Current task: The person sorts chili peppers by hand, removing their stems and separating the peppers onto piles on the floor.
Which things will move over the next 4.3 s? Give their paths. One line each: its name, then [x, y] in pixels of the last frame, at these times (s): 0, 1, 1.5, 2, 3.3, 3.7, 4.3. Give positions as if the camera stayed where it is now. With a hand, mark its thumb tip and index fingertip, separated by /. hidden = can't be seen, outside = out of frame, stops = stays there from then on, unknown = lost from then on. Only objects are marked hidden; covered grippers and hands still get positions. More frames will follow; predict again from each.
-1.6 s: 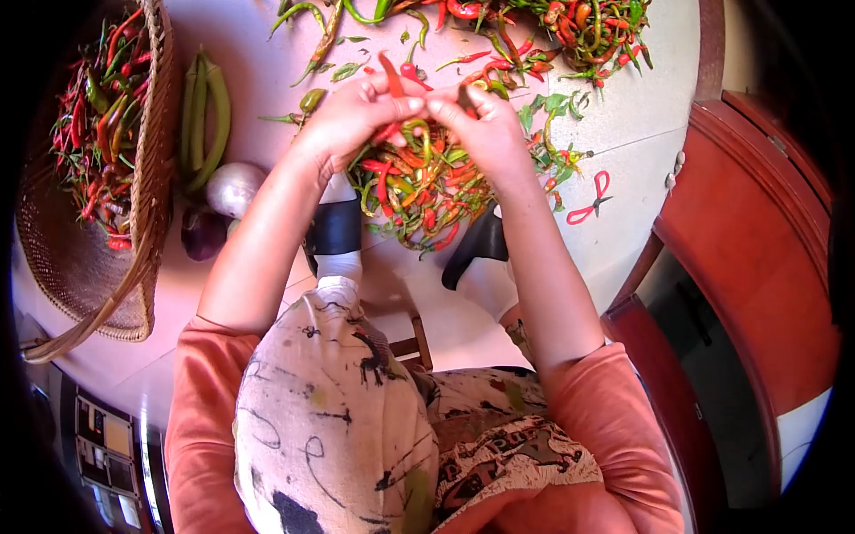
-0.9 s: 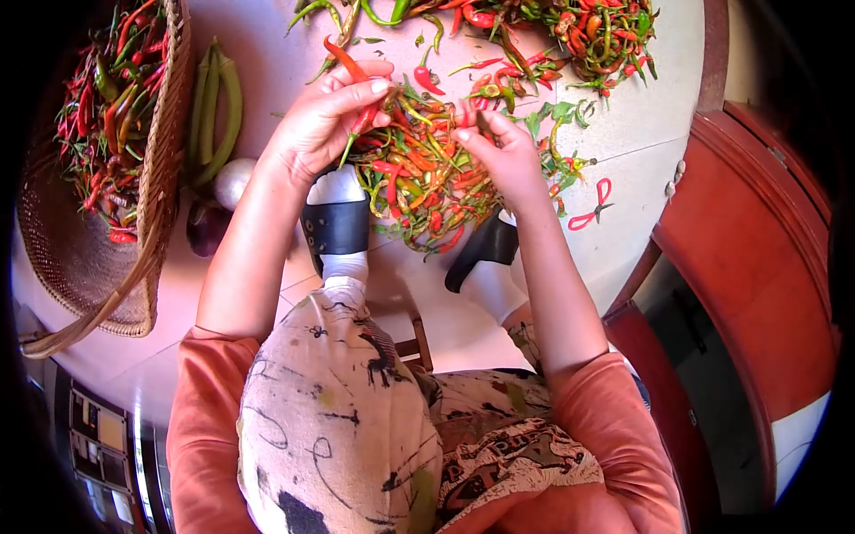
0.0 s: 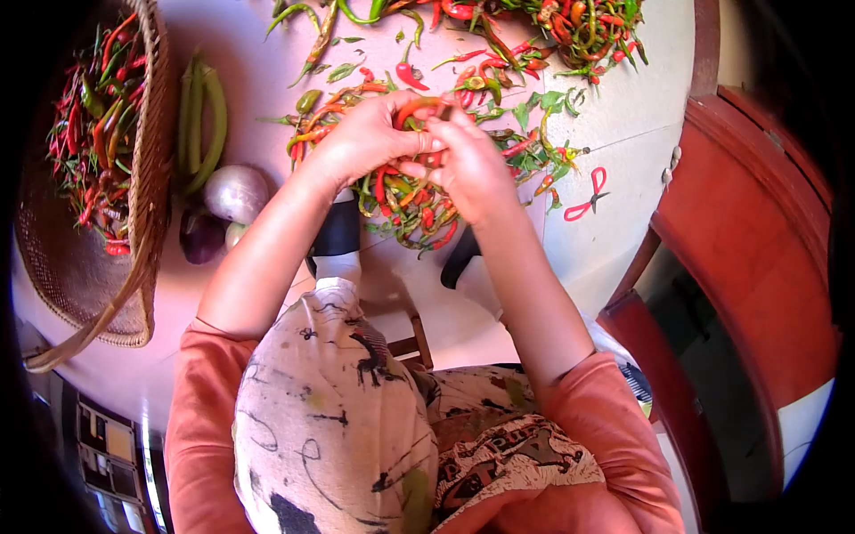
long red chili pepper: [417, 107] [312, 74] [222, 83] [117, 116] stops
short red chili pepper: [409, 76] [409, 76] [409, 76] [409, 76] [416, 82] [422, 83] [420, 102]
plump green chili pepper: hidden hidden hidden [506, 93] [506, 93] [487, 92] [531, 119]
left hand: [439, 139]/[442, 115] [366, 71]/[366, 69] unknown
right hand: [433, 121]/[421, 106] [497, 148]/[490, 145] [475, 103]/[482, 102] [470, 109]/[473, 102] [510, 87]/[509, 78] [467, 104]/[478, 90] [515, 115]/[494, 105]

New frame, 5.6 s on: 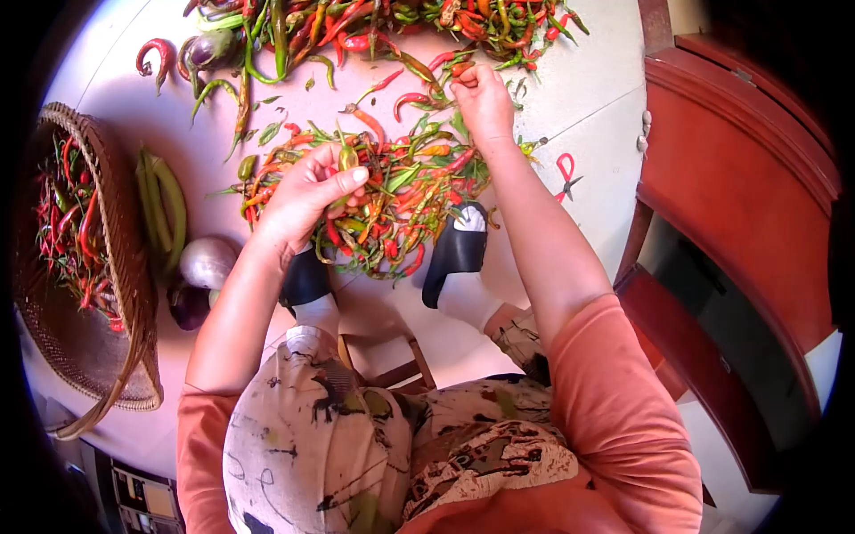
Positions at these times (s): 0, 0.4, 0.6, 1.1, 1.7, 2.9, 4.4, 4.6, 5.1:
plump green chili pepper: [347, 160] [353, 145] [324, 139] [294, 153] [288, 165] [239, 195] [223, 198] [209, 201] [159, 242]
small red chili pepper: [441, 60] [441, 60] [441, 60] [466, 88] [339, 188] [343, 197] [325, 209] [317, 206] [317, 184]
orange-brown chili pepper: hidden hidden hidden [464, 63] [448, 67] [418, 121] [349, 167] [338, 164] [316, 149]
red-green chili pepper: hidden hidden hidden hidden hidden [424, 69] [443, 70] [457, 70] [369, 144]
left hand: [361, 164]/[357, 168] [369, 141]/[381, 132] [348, 129]/[364, 117] [340, 144]/[355, 137] [345, 155]/[360, 143] [359, 157]/[371, 150] [339, 175]/[353, 167] [331, 174]/[344, 165] [305, 149]/[328, 135]
right hand: [454, 85]/[464, 80] [452, 127]/[454, 117] [434, 89]/[435, 82] [470, 93]/[475, 83] [452, 85]/[463, 77] [431, 122]/[424, 103] [436, 84]/[446, 68] [450, 82]/[463, 76] [339, 175]/[341, 152]

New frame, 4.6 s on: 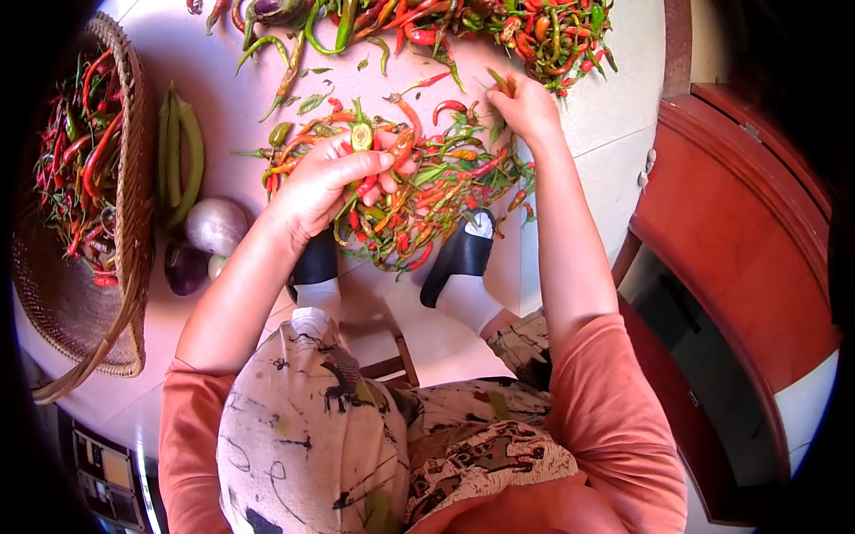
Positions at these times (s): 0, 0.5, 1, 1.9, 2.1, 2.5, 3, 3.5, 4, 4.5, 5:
plump green chili pepper: [361, 138] [345, 140] [294, 137] hidden hidden hidden hidden hidden hidden hidden hidden
curved red chili pepper: [449, 107] [449, 107] [449, 107] [449, 107] [449, 107] [449, 107] [449, 107] [449, 107] [449, 107] [445, 110] [435, 127]
small red chili pepper: [366, 184] [372, 162] [321, 163] hidden hidden hidden hidden hidden hidden hidden hidden
orange-brown chili pepper: [401, 147] [381, 127] [317, 103] hidden hidden hidden hidden hidden hidden hidden hidden
red-green chili pepper: [501, 83] [436, 135] [329, 130] hidden hidden hidden hidden hidden hidden hidden hidden
thin orange-green chili pepper: hidden hidden hidden hidden hidden hidden hidden [387, 189] [389, 160] [379, 161] [364, 156]
left hand: [387, 156]/[397, 150] [367, 126]/[387, 117] [294, 98]/[337, 86] [377, 185]/[385, 146] [373, 203]/[386, 169] [368, 222]/[381, 194] [367, 225]/[379, 201] [368, 219]/[377, 199] [358, 163]/[374, 161] [349, 163]/[366, 156] [357, 161]/[368, 136]
right hand: [493, 93]/[504, 90] [399, 158]/[402, 136] [467, 100]/[468, 88] [424, 119]/[430, 109] [463, 124]/[464, 116] [448, 167]/[442, 159] [401, 145]/[393, 139] [437, 179]/[438, 160] [438, 148]/[431, 129] [449, 112]/[453, 100] [439, 131]/[423, 120]

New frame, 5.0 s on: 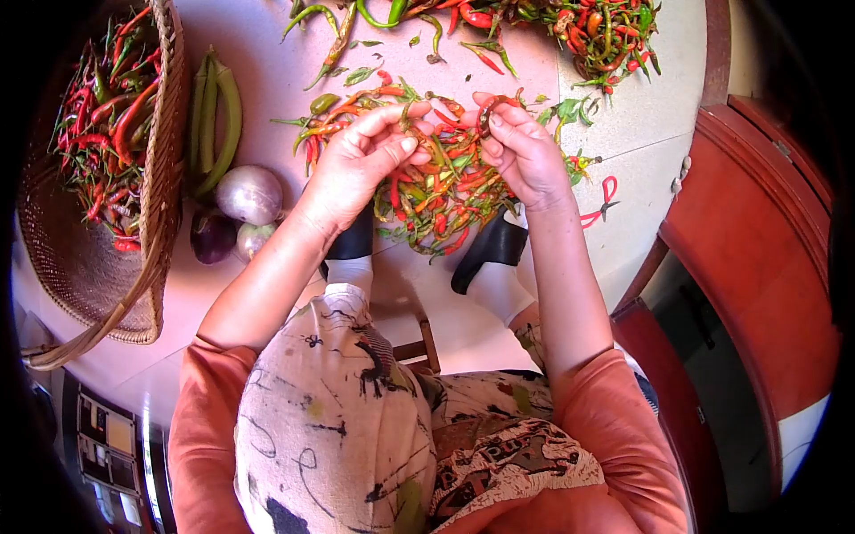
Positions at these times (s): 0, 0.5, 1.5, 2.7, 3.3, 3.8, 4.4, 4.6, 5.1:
curved red chili pepper: [489, 109] [476, 125] hidden hidden hidden hidden hidden hidden hidden
slender red chili pepper: hidden hidden hidden [478, 42] [478, 42] [473, 55] [364, 134] [366, 134] [355, 131]
left hand: [411, 136]/[422, 111] [371, 127]/[370, 90] unknown
right hand: [494, 114]/[477, 101] [485, 125]/[469, 106] [484, 40]/[506, 19] [483, 73]/[483, 60] [435, 133]/[431, 115] [469, 69]/[477, 61] [485, 126]/[486, 118] [460, 131]/[463, 122] [476, 115]/[480, 104]

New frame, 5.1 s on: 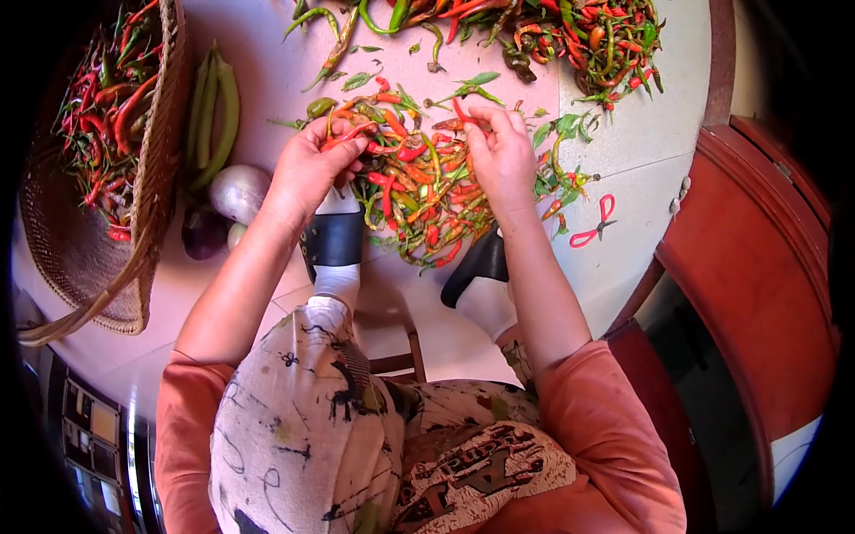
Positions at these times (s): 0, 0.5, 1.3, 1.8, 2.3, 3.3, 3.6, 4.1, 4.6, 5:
slender red chili pepper: [347, 135] [343, 129] [331, 156] [337, 163] [349, 161] [373, 164] [356, 177] [337, 175] [321, 172] [312, 173]
wrinkled dark green pepper: [518, 64] [518, 64] [518, 64] [518, 64] [518, 64] [392, 141] [368, 157] [351, 143] [350, 151] [344, 146]
curled orange chili pepper: hidden hidden hidden hidden hidden hidden [537, 58] [534, 57] [526, 85] [503, 89]
left hand: [365, 140]/[358, 134] [362, 133]/[366, 121] [352, 155]/[344, 155] [360, 162]/[353, 160] [366, 164]/[364, 153] [375, 118]/[411, 113] [346, 120]/[406, 127] [339, 95]/[380, 122] [340, 99]/[377, 131] [328, 95]/[371, 125]
right hand: [472, 125]/[477, 115] [402, 112]/[398, 99] [394, 131]/[405, 118] [428, 137]/[415, 137] [432, 145]/[424, 137] [512, 57]/[533, 47] [498, 79]/[513, 77] [531, 60]/[542, 57] [528, 83]/[528, 79] [517, 89]/[512, 74]

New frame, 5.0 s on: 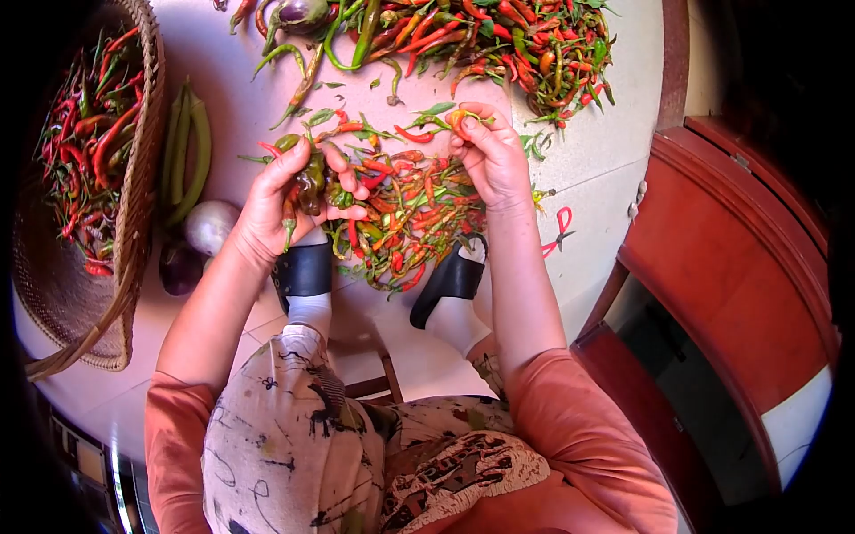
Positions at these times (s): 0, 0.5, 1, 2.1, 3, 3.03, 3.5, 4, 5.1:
curled orange chili pepper: [458, 121] [359, 163] hidden hidden hidden hidden hidden hidden hidden
yellow-green chili pepper: hidden hidden hidden [466, 92] [369, 202] [367, 202] [336, 191] hidden hidden
stubby red chili pepper: hidden hidden hidden hidden [441, 134] [441, 134] [440, 132] [482, 143] hidden
left hand: [298, 137]/[338, 165] [319, 139]/[368, 142] unknown
right hand: [471, 121]/[466, 107] [409, 147]/[394, 116] [481, 50]/[487, 50] [455, 113]/[472, 101] [425, 194]/[424, 177] [419, 198]/[417, 177] [449, 136]/[452, 123] [484, 155]/[472, 145] [440, 11]/[466, 26]

